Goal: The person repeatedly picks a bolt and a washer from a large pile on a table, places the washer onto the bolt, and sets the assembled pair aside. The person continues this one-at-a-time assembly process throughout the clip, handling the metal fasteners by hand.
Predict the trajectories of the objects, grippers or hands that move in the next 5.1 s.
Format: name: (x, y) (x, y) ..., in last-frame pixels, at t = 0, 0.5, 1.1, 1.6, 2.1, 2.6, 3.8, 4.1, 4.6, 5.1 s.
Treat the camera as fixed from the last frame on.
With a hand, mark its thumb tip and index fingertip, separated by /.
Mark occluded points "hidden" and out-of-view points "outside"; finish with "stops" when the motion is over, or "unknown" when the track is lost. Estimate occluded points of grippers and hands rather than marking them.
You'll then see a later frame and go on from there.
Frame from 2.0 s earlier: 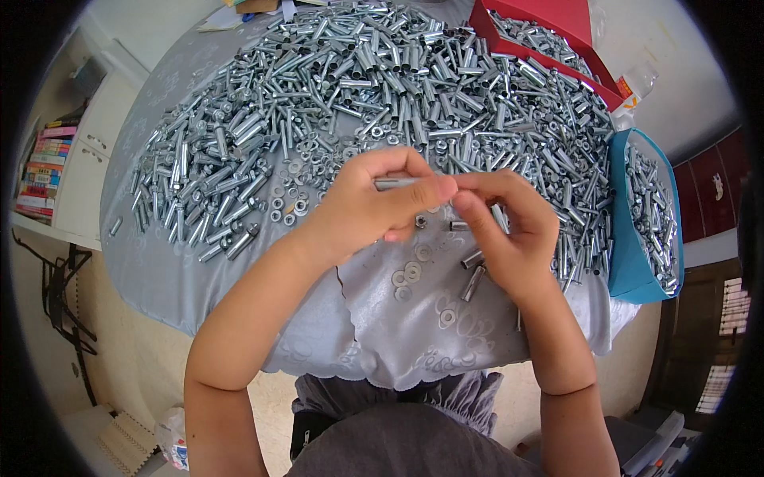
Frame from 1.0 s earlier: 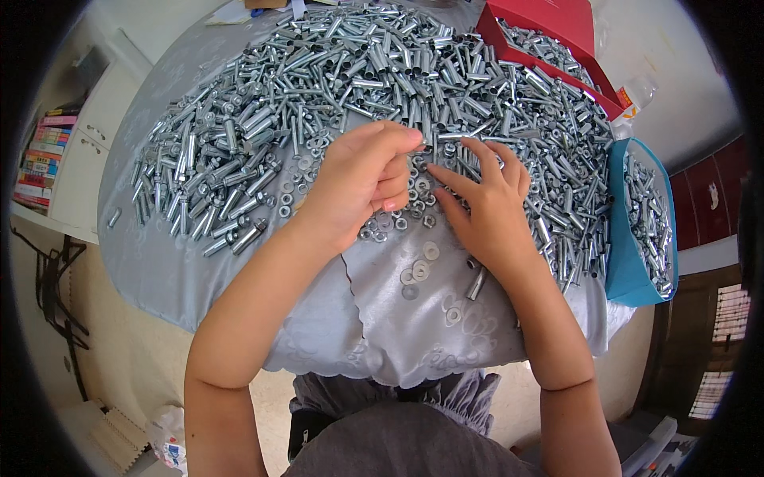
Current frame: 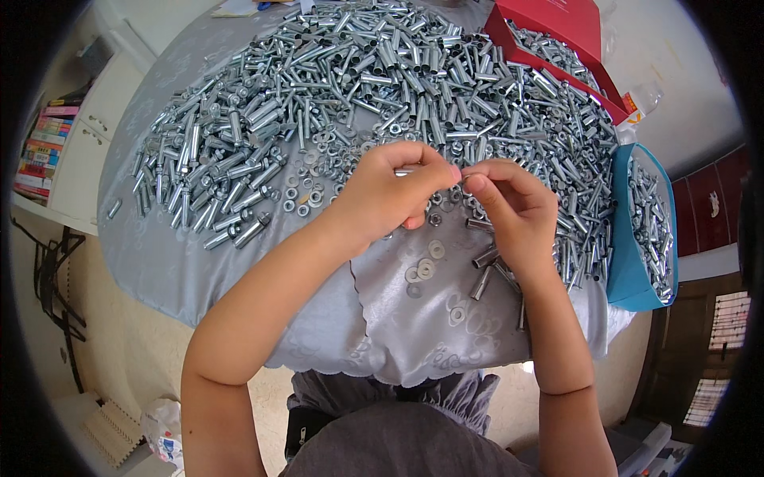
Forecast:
silver sleeved anchor bolt: (418, 173) (418, 173) (420, 175) (424, 180) (421, 170) hidden (436, 182) (445, 182) (442, 196) (453, 209)
silver hex nut: hidden hidden hidden hidden hidden (454, 193) (461, 183) (469, 186) (471, 203) (478, 219)
left hand: (452, 169)/(447, 181) (456, 170)/(451, 184) (459, 175)/(453, 188) (464, 176)/(460, 194) (458, 167)/(448, 187) (447, 171)/(439, 183) (448, 153)/(447, 177) (444, 147)/(446, 171) (462, 179)/(455, 175) (466, 178)/(465, 182)
right hand: (474, 180)/(469, 174) (475, 182)/(466, 172) (472, 184)/(468, 174) (458, 197)/(461, 180) (469, 197)/(473, 178) (463, 205)/(466, 189) (465, 191)/(463, 173) (471, 190)/(465, 180) (475, 189)/(462, 211) (477, 183)/(459, 238)

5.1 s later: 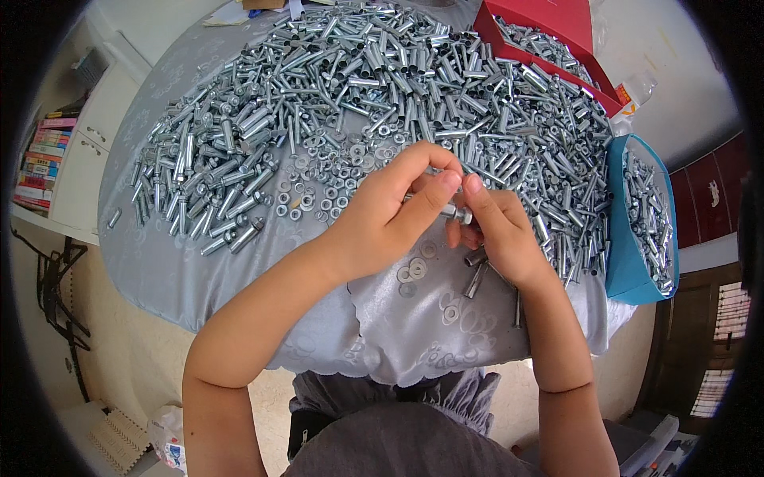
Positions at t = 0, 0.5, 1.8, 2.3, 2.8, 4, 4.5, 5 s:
silver sleeved anchor bolt: (439, 207) (421, 189) (424, 190) (427, 187) (432, 201) hidden hidden hidden
silver hex nut: (467, 217) (453, 197) (451, 198) (448, 189) (458, 205) hidden hidden hidden
left hand: (451, 176)/(451, 180) (441, 165)/(441, 170) (442, 166)/(443, 169) (437, 158)/(440, 166) (453, 186)/(452, 178) (196, 63)/(190, 47) (408, 169)/(411, 130) (387, 161)/(378, 134)
right hand: (464, 181)/(449, 237) (457, 194)/(465, 222) (450, 193)/(465, 215) (444, 206)/(455, 197) (467, 186)/(469, 232) (499, 160)/(487, 198) (501, 155)/(505, 174) (501, 165)/(509, 178)

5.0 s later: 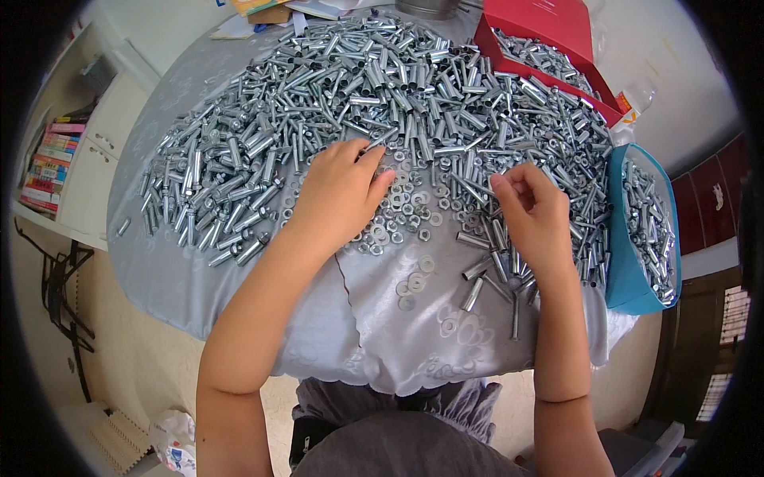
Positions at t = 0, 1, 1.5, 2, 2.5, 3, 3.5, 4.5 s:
silver threaded bolt: (381, 140) (391, 154) (425, 173) (434, 172) (448, 180) (446, 190) (416, 204) (376, 170)
silver metal sleeve: (473, 240) (466, 238) (473, 187) (467, 186) (457, 184) (451, 191) (417, 204) (378, 169)
left hand: (388, 178)/(380, 151) (387, 161)/(394, 148) (413, 164)/(417, 156) (416, 157)/(421, 148) (428, 171)/(436, 153) (430, 176)/(451, 182) (456, 200)/(442, 219) (376, 136)/(353, 185)
right hand: (499, 181)/(507, 193) (461, 246)/(466, 228) (486, 202)/(495, 184) (480, 204)/(486, 184) (474, 203)/(476, 184) (473, 208)/(468, 192) (456, 218)/(456, 205) (452, 223)/(447, 201)

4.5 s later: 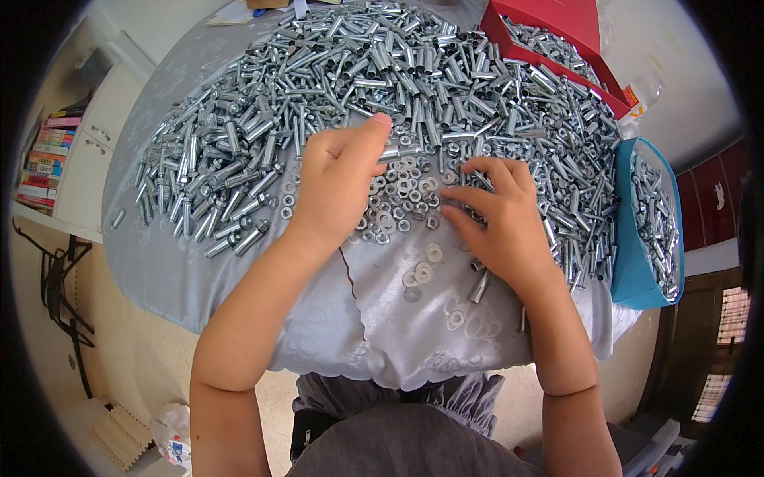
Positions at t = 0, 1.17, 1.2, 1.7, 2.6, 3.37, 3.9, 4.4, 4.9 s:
silver threaded bolt: (384, 154) (434, 202) (433, 202) (432, 196) (421, 196) hidden hidden hidden hidden
silver metal sleeve: (387, 153) (436, 202) (436, 202) (431, 196) (419, 196) hidden hidden hidden (370, 160)
flat silver washer: (444, 202) (463, 200) (463, 200) (446, 196) hidden hidden hidden hidden hidden
left hand: (384, 118)/(359, 169) (439, 165)/(409, 221) (439, 165)/(412, 221) (438, 162)/(425, 210) (475, 193)/(453, 225) (410, 132)/(411, 162) (414, 132)/(418, 165) (416, 134)/(414, 163) (421, 140)/(422, 169)
right hand: (461, 211)/(455, 189) (470, 194)/(475, 186) (471, 194)/(474, 185) (472, 198)/(466, 179) (462, 215)/(470, 175) (457, 201)/(438, 180) (479, 206)/(453, 188) (460, 206)/(445, 190) (460, 205)/(456, 189)

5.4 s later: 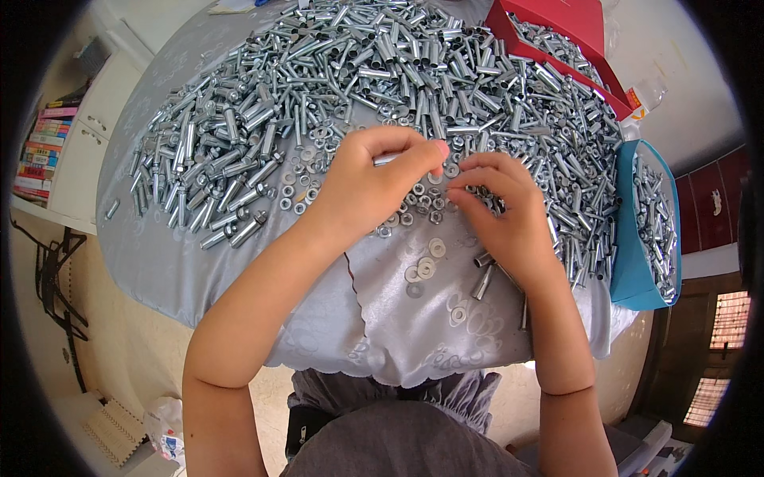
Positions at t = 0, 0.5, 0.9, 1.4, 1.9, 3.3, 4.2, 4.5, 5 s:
silver threaded bolt: hidden hidden hidden (428, 188) (431, 190) hidden (428, 204) (431, 217) (425, 214)
silver metal sleeve: (389, 157) (401, 167) (412, 177) (426, 188) (427, 190) (404, 172) (418, 202) (423, 215) (421, 213)
small lock washer: (450, 191) (465, 197) (465, 190) hidden hidden hidden hidden hidden hidden
silver hex nut: hidden hidden hidden hidden hidden (467, 175) (469, 208) (472, 224) (464, 221)
left hand: (442, 146)/(432, 174) (459, 183)/(445, 210) (461, 173)/(447, 208) (476, 195)/(465, 210) (479, 189)/(470, 207) (452, 167)/(446, 191) (458, 180)/(428, 212) (463, 195)/(429, 220) (462, 190)/(427, 219)
right hand: (464, 194)/(466, 183) (471, 196)/(464, 186) (468, 199)/(467, 184) (469, 199)/(470, 184) (470, 205)/(474, 187) (471, 189)/(473, 169) (468, 210)/(465, 231) (465, 216)/(464, 228) (460, 234)/(460, 228)

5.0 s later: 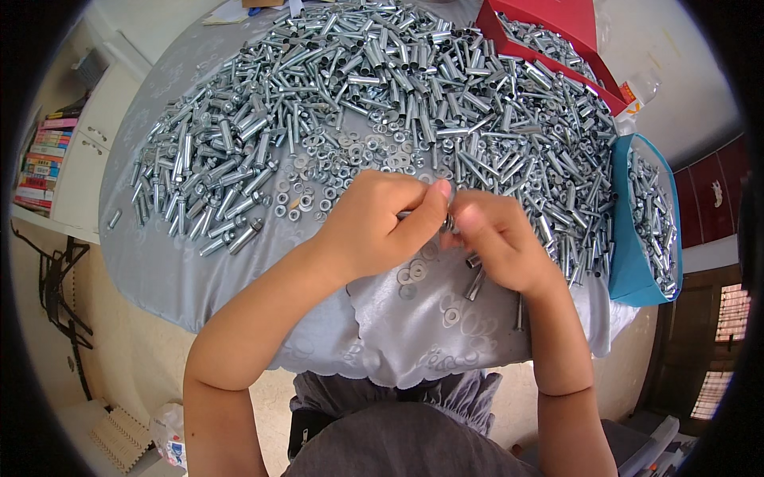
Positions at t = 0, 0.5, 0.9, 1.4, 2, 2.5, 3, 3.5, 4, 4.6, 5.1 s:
silver threaded bolt: (413, 217) (415, 218) (415, 221) hidden hidden hidden (274, 93) hidden hidden hidden hidden
silver metal sleeve: (408, 216) (408, 217) (410, 220) (408, 219) hidden hidden (274, 93) hidden hidden hidden hidden
left hand: (447, 192)/(416, 221) (445, 194)/(415, 226) (447, 199)/(413, 228) (449, 198)/(414, 228) (456, 191)/(428, 217) (447, 190)/(415, 219) (268, 78)/(290, 102) (137, 115)/(181, 96) (430, 180)/(420, 168) (432, 175)/(430, 125) (421, 167)/(426, 141)
right hand: (448, 235)/(449, 229) (443, 243)/(446, 225) (445, 242)/(452, 233) (447, 238)/(449, 241) (453, 211)/(455, 244) (443, 226)/(457, 247) (522, 154)/(498, 173) (547, 143)/(528, 157) (504, 168)/(507, 167) (503, 176)/(507, 173) (499, 175)/(502, 173)

